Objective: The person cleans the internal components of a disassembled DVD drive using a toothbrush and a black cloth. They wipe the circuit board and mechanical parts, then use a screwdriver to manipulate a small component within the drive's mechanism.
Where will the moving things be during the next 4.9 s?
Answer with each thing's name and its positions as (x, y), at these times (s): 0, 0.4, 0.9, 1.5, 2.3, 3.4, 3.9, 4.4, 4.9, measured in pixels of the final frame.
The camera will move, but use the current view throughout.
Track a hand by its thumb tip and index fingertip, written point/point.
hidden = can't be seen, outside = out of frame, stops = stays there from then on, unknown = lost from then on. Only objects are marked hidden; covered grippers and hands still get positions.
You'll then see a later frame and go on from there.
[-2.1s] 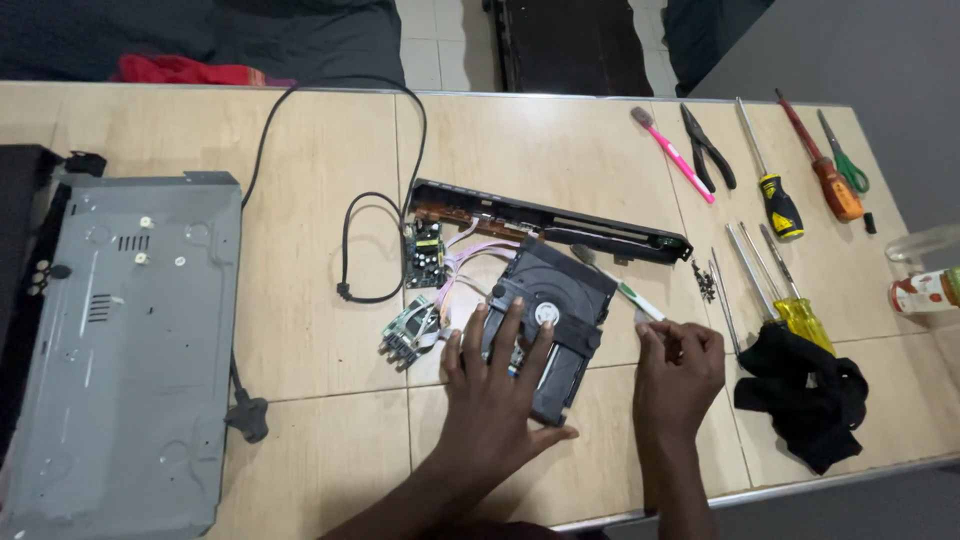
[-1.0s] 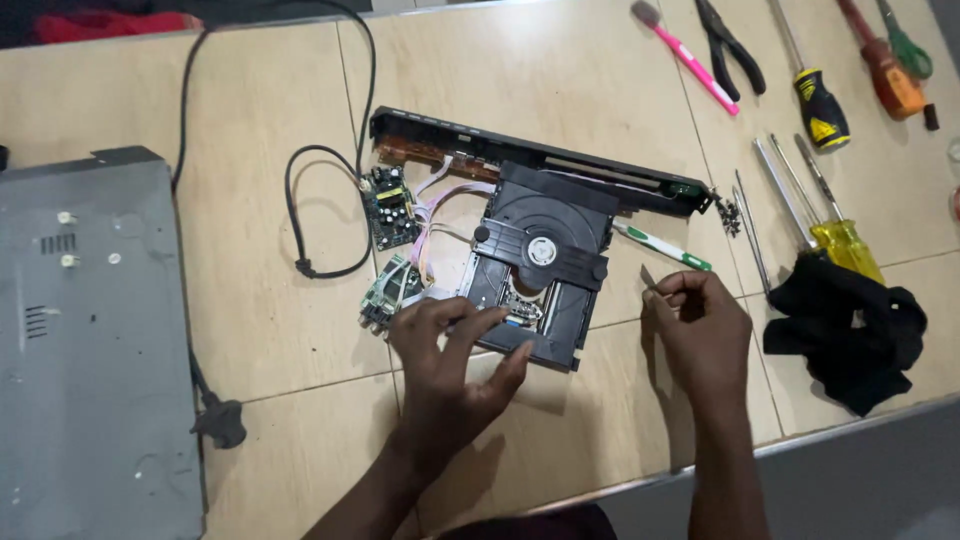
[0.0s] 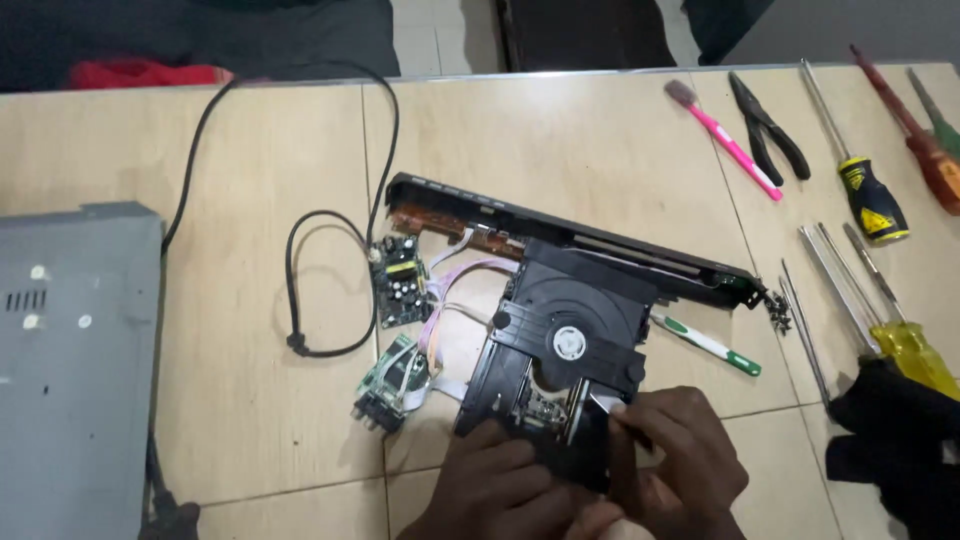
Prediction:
black DVD drive mechanism: (564, 363) (563, 367) (564, 361) (560, 352) (566, 352) (567, 346) stops
left hand: (604, 500)/(559, 509) (548, 488)/(528, 500) (523, 449)/(506, 476) (558, 463)/(545, 467) (570, 481)/(543, 437) (563, 476)/(538, 453) stops
right hand: (622, 425)/(622, 418) (561, 465)/(563, 442) (576, 453)/(568, 445) (588, 432)/(587, 419) (621, 441)/(612, 428) (586, 453)/(583, 446) stops

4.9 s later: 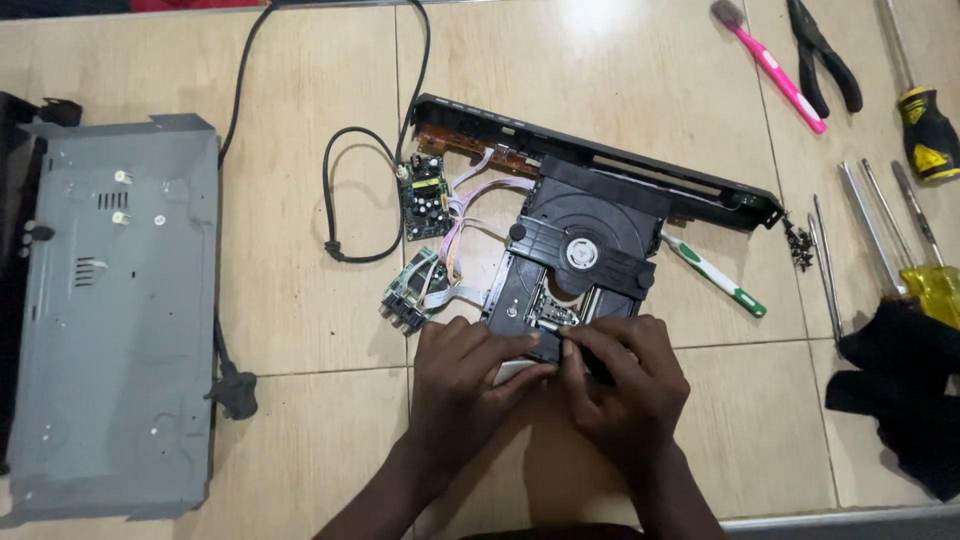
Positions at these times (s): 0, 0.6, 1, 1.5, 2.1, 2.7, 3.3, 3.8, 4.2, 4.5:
left hand: (554, 367)/(532, 346) (555, 372)/(530, 350) (556, 375)/(532, 351) (550, 370)/(525, 331) (546, 368)/(522, 326) (547, 367)/(522, 324) (551, 369)/(527, 327) (553, 364)/(535, 343) stops
right hand: (574, 341)/(568, 332) (578, 342)/(571, 337) (600, 346)/(598, 340) (570, 346)/(576, 340) (564, 342)/(560, 342) (573, 344)/(568, 342) (594, 344)/(587, 340) (583, 337)/(579, 336) (578, 334)/(575, 327) (577, 335)/(573, 330)

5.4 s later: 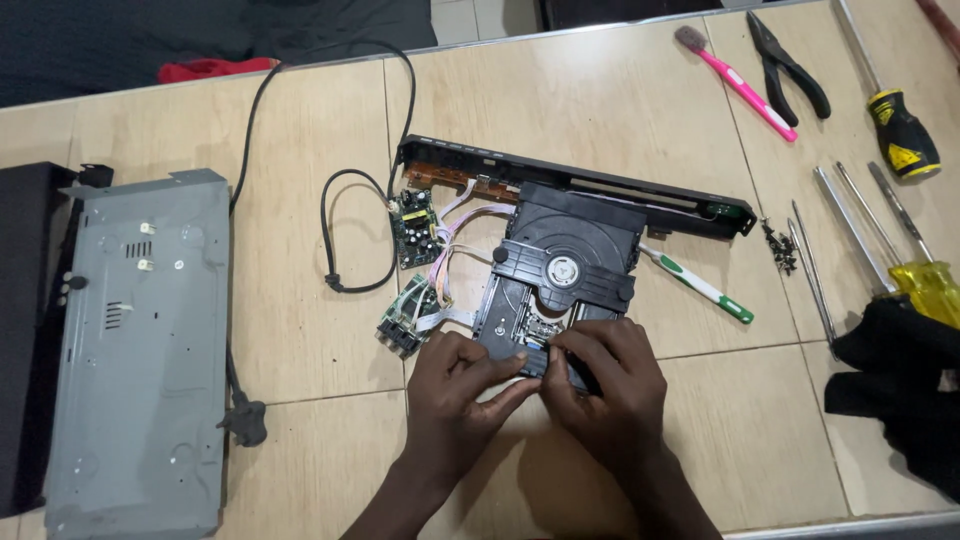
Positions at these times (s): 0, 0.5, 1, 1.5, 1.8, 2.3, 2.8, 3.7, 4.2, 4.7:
long thin metal rod: (813, 270) (813, 270) (813, 270) (813, 270) (813, 270) (813, 270) (813, 270) (813, 270) (801, 266) (782, 276)
left hand: (540, 378)/(518, 360) (552, 391)/(526, 345) (550, 385)/(530, 343) (549, 383)/(530, 342) (549, 385)/(530, 342) (548, 397)/(524, 366) (533, 382)/(518, 361) (540, 394)/(522, 371) (532, 391)/(518, 373) (540, 376)/(525, 361)
right hand: (560, 344)/(554, 340) (586, 358)/(583, 353) (575, 349)/(573, 347) (574, 349)/(571, 346) (575, 349)/(572, 346) (591, 346)/(591, 338) (551, 353)/(545, 343) (710, 354)/(704, 334) (810, 304)/(833, 298) (808, 301)/(806, 302)

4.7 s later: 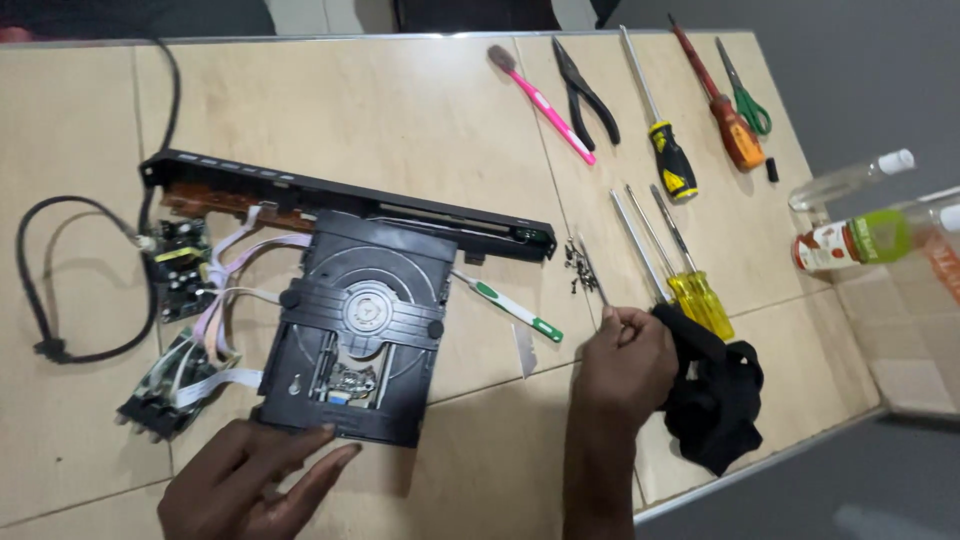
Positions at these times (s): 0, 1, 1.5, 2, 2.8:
long thin metal rod: (598, 293) (384, 427) (438, 442) (454, 443) (438, 441)
left hand: (351, 444)/(331, 431) (277, 426)/(301, 406) (338, 464)/(324, 456) (370, 459)/(335, 427) (357, 437)/(337, 419)
right hand: (617, 318)/(616, 318) (439, 418)/(445, 402) (362, 464)/(358, 454) (383, 408)/(385, 402) (371, 408)/(371, 403)

